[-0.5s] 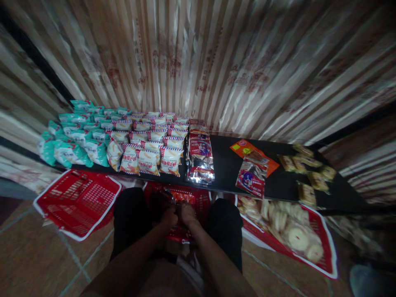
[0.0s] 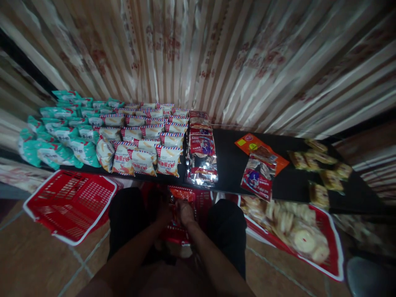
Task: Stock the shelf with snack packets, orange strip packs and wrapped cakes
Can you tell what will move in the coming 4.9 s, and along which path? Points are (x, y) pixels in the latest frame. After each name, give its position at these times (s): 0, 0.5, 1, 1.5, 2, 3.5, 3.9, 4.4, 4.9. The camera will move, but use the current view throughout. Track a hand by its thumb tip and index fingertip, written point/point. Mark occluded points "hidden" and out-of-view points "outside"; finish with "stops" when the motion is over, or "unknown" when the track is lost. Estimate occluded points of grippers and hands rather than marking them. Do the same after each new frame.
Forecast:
red and silver snack packet: (173, 210) (174, 212) (176, 219) (214, 200) (223, 186) (208, 128) (202, 127) (201, 126) (203, 124)
left hand: (172, 210)/(172, 203) (171, 208)/(170, 213) (175, 209)/(177, 208) (201, 191)/(203, 189) (212, 169)/(212, 161) (207, 138)/(208, 132) (204, 137)/(208, 133) (203, 139)/(206, 138) (206, 138)/(206, 129)
right hand: (180, 206)/(175, 207) (179, 200)/(176, 202) (189, 205)/(187, 197) (228, 222)/(217, 214) (245, 213)/(240, 201) (217, 124)/(221, 118) (211, 124)/(211, 120) (207, 126)/(208, 124) (207, 128)/(210, 125)

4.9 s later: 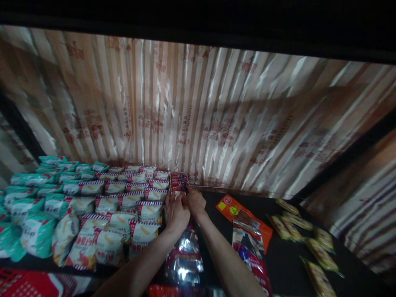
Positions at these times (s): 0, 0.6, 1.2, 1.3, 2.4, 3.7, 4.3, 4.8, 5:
red and silver snack packet: hidden hidden hidden hidden outside outside outside (189, 240) (187, 221)
left hand: (181, 208)/(181, 195) (183, 207)/(183, 196) outside/(189, 263) outside/(188, 288) outside outside outside (187, 251)/(180, 227) (188, 228)/(183, 210)
right hand: (183, 193)/(186, 189) (185, 195)/(188, 188) (188, 262)/(182, 240) (185, 286)/(176, 260) outside outside outside (198, 246)/(202, 226) (195, 226)/(197, 212)

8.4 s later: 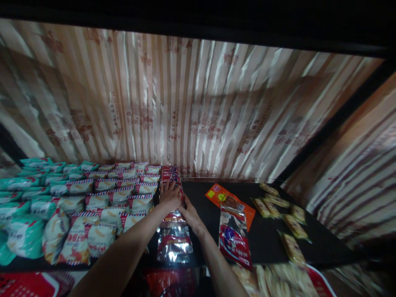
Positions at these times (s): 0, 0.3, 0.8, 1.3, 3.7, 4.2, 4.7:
left hand: (180, 193)/(180, 187) (180, 193)/(180, 186) (180, 192)/(181, 186) (183, 200)/(186, 196) unknown
right hand: (176, 204)/(180, 192) (178, 205)/(183, 191) (177, 204)/(182, 190) (188, 207)/(187, 197) (137, 285)/(131, 285) outside outside

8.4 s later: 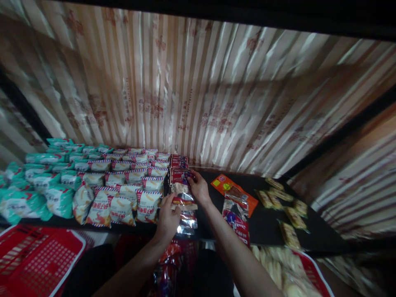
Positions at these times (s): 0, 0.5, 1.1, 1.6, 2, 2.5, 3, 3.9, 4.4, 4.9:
red and silver snack packet: (183, 191) (182, 192) (182, 194) (181, 193) (182, 191) (182, 191) (180, 197) (180, 196) (177, 198) (172, 201)
left hand: (177, 207)/(177, 195) (176, 209)/(177, 197) (178, 210)/(176, 197) (177, 209)/(176, 198) (176, 208)/(175, 197) (181, 196)/(185, 186) unknown
right hand: (189, 178)/(189, 171) (188, 180)/(187, 174) (190, 189)/(190, 182) (188, 193)/(188, 185) (175, 189)/(178, 177) (173, 196)/(177, 180) (172, 195)/(176, 179) (175, 194)/(180, 177) (182, 196)/(182, 181) (183, 192)/(185, 181)

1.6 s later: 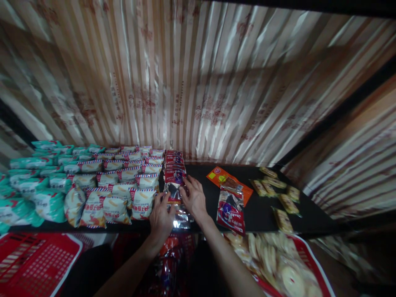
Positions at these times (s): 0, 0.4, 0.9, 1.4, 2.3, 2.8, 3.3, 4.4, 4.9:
red and silver snack packet: (176, 188) (176, 186) (176, 186) (175, 192) (175, 191) (171, 194) (167, 197) (172, 187) (175, 185)
left hand: (172, 204)/(171, 193) (171, 204)/(170, 192) (175, 191)/(179, 181) unknown
right hand: (182, 187)/(182, 179) (169, 184)/(172, 172) (168, 192)/(171, 175) (167, 191)/(170, 175) (170, 190)/(175, 172) (177, 191)/(177, 176) (177, 187)/(180, 175) (180, 198)/(178, 186) (196, 170)/(192, 168)

